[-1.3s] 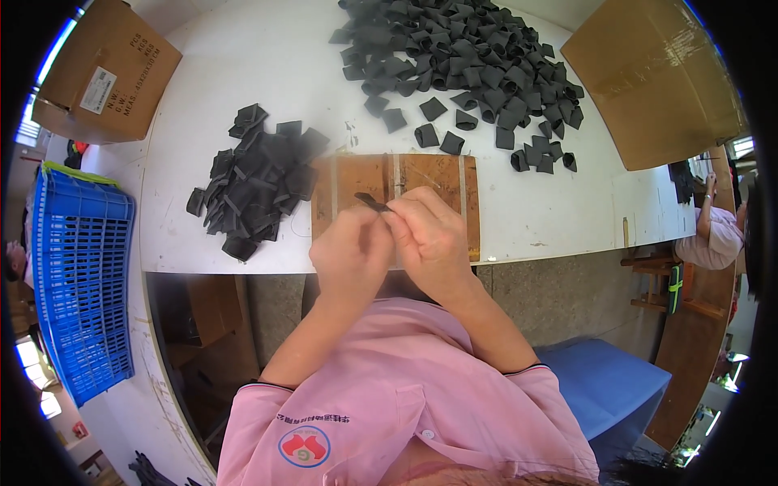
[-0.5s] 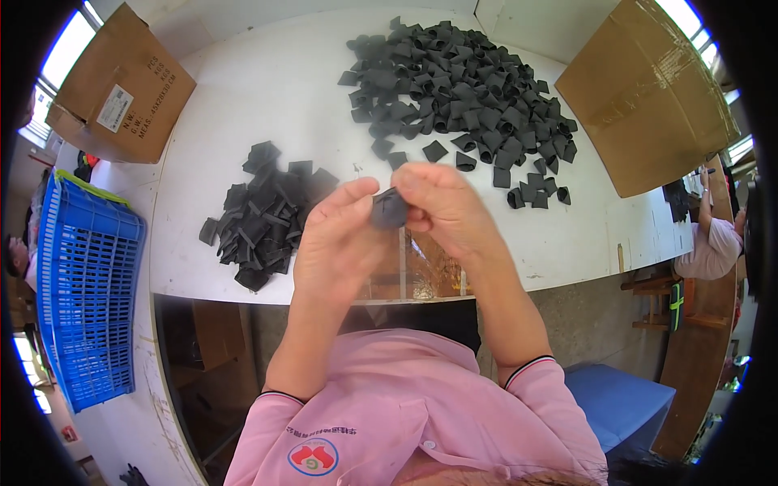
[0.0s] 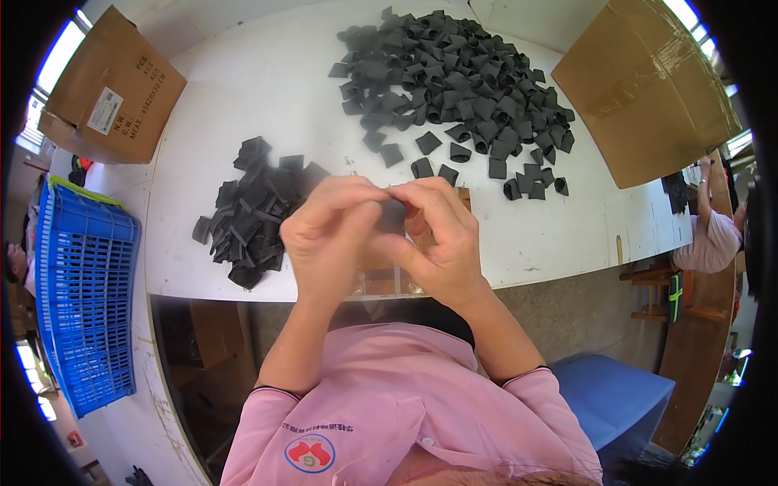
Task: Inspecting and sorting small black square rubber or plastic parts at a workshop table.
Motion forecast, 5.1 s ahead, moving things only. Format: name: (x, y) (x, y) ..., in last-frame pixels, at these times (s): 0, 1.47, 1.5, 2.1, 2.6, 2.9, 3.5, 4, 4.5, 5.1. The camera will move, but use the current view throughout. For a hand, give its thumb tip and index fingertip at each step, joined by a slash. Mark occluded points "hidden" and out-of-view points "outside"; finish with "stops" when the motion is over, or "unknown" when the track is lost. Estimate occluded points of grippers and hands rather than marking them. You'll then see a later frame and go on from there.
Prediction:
black fabric sleeve piece: hidden hidden hidden (393, 250) (374, 212) (379, 213) (363, 208) (365, 209) (376, 209) (384, 213)
left hand: (365, 209)/(372, 196) (316, 181)/(312, 182) (318, 185)/(315, 184) (380, 251)/(373, 235) (342, 211)/(359, 186) (361, 204)/(357, 177) (331, 216)/(340, 200) (347, 212)/(349, 196) (356, 213)/(359, 202) (370, 214)/(367, 204)
right hand: (382, 230)/(400, 194) (413, 241)/(406, 246) (409, 244)/(404, 247) (400, 248)/(401, 243) (389, 183)/(394, 216) (389, 195)/(390, 203) (374, 228)/(383, 200) (385, 226)/(386, 204) (380, 223)/(387, 209) (382, 224)/(392, 218)

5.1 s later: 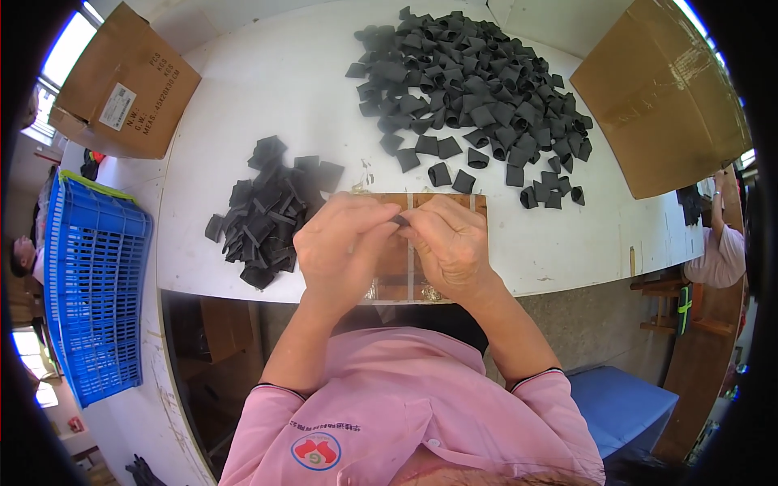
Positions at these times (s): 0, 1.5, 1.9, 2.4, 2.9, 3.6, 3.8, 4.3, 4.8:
black fabric sleeve piece: (328, 176) (408, 249) (407, 251) (386, 216) (398, 229) (383, 226) (375, 218) (390, 216) (400, 220)
left hand: (386, 222)/(383, 211) (402, 250)/(400, 250) (395, 255)/(393, 236) (361, 212)/(375, 196) (377, 214)/(380, 206) (333, 218)/(351, 213) (331, 215)/(349, 211) (376, 218)/(373, 211) (392, 224)/(392, 211)
right hand: (398, 232)/(408, 226) (416, 255)/(420, 247) (421, 242)/(422, 239) (401, 193)/(402, 223) (391, 246)/(409, 207) (402, 248)/(411, 223) (400, 231)/(415, 219) (396, 224)/(405, 207) (403, 228)/(408, 219)

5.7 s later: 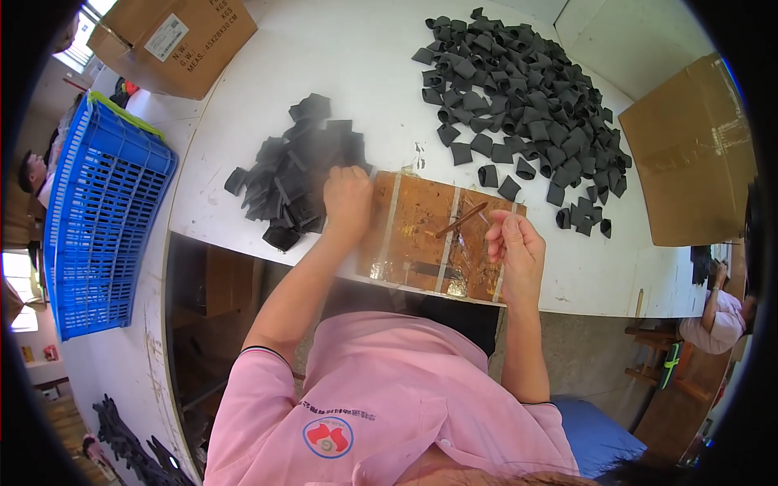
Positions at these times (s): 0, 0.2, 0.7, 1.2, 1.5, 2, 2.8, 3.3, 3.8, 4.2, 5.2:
black fabric sleeve piece: hidden hidden hidden hidden (411, 228) (416, 231) (425, 241) (432, 248) (435, 253) (436, 244) (456, 218)
black fabric sleeve piece: hidden hidden hidden (389, 159) (410, 197) (412, 204) stops
left hand: (355, 188)/(355, 181) (357, 188)/(359, 183) (362, 171)/(356, 148) (371, 176)/(375, 171) (383, 242)/(388, 203) (403, 224)/(398, 216) (425, 239)/(421, 233) (427, 244)/(429, 245) (429, 259)/(432, 258) (429, 250)/(423, 240) (440, 197)/(450, 190)
right hand: (511, 217)/(492, 216) (503, 220)/(485, 222) (488, 228)/(472, 233) (485, 236)/(470, 242) (469, 249)/(456, 252) (443, 265)/(435, 268) (441, 269)/(437, 270) (428, 264)/(438, 247) (443, 265)/(447, 257) (447, 261)/(450, 251) (480, 192)/(473, 221)

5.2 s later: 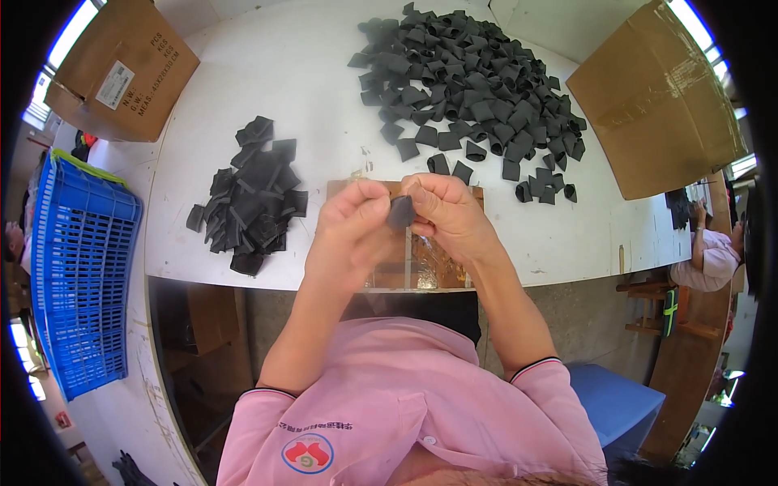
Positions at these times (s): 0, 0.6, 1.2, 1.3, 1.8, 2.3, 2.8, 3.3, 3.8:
black fabric sleeve piece: (400, 211) (380, 190) (382, 193) (380, 190) hidden hidden hidden hidden hidden
black fabric sleeve piece: hidden hidden hidden hidden (354, 219) (389, 242) (391, 249) (397, 248) (396, 239)
left hand: (376, 194)/(386, 185) (338, 177)/(358, 174) (371, 196)/(373, 187) (364, 196)/(362, 185) (341, 194)/(332, 192) (378, 250)/(380, 241) (388, 253)/(387, 257) (379, 242)/(377, 232) (375, 231)/(377, 220)
right hand: (414, 181)/(416, 211) (393, 213)/(414, 192) (407, 206)/(422, 209) (413, 195)/(425, 199) (418, 237)/(407, 244) (393, 260)/(399, 246) (396, 261)/(397, 258) (404, 249)/(409, 246) (420, 220)/(418, 240)

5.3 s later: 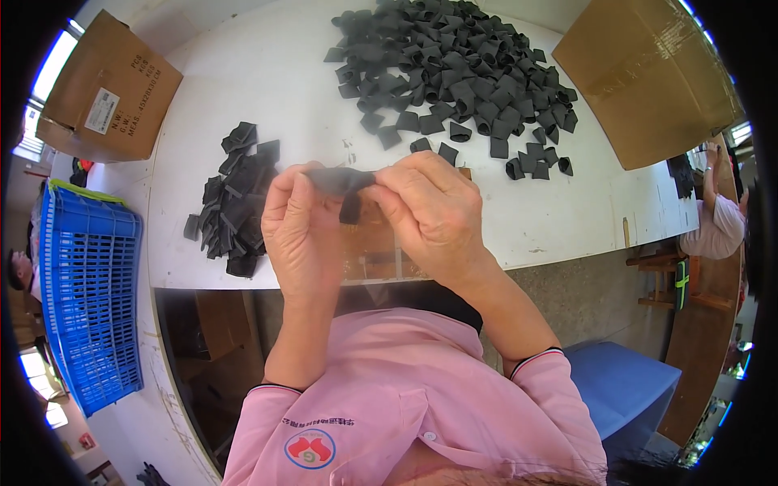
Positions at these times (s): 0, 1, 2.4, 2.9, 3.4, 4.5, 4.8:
black fabric sleeve piece: (338, 181) (357, 201) (358, 240) (371, 241) (371, 195) (370, 187) (376, 189)
left hand: (297, 179)/(310, 171) (329, 203)/(329, 191) (357, 247)/(355, 242) (356, 238)/(352, 225) (342, 185)/(351, 164) (358, 194)/(362, 174) (362, 193)/(366, 178)
right hand: (370, 200)/(385, 174) (374, 204)/(379, 191) (365, 251)/(369, 240) (388, 235)/(389, 240) (378, 162)/(377, 188) (386, 196)/(392, 190) (382, 197)/(388, 186)

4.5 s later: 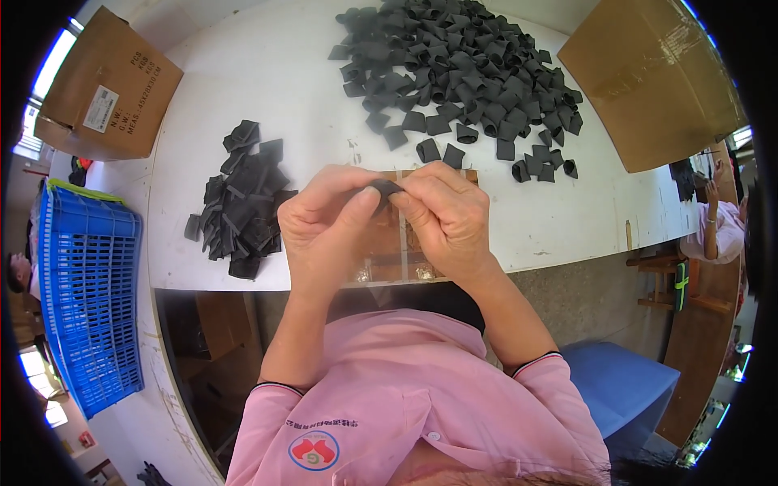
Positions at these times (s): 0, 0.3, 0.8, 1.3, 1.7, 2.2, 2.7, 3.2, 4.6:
black fabric sleeve piece: hidden hidden hidden hidden (348, 210) (397, 242) (388, 232) (393, 231) (400, 197)
left hand: (370, 197)/(374, 177) (374, 197)/(378, 181) (358, 197)/(360, 174) (351, 185)/(354, 168) (336, 205)/(331, 198) (371, 247)/(369, 240) (378, 245)/(377, 247) (374, 228)/(368, 216) (386, 192)/(386, 169)
right hand: (397, 198)/(404, 193) (393, 200)/(400, 189) (390, 198)/(394, 188) (396, 183)/(397, 173) (408, 228)/(406, 229) (405, 226)/(390, 232) (396, 242)/(404, 234) (401, 232)/(406, 222) (402, 197)/(415, 173)

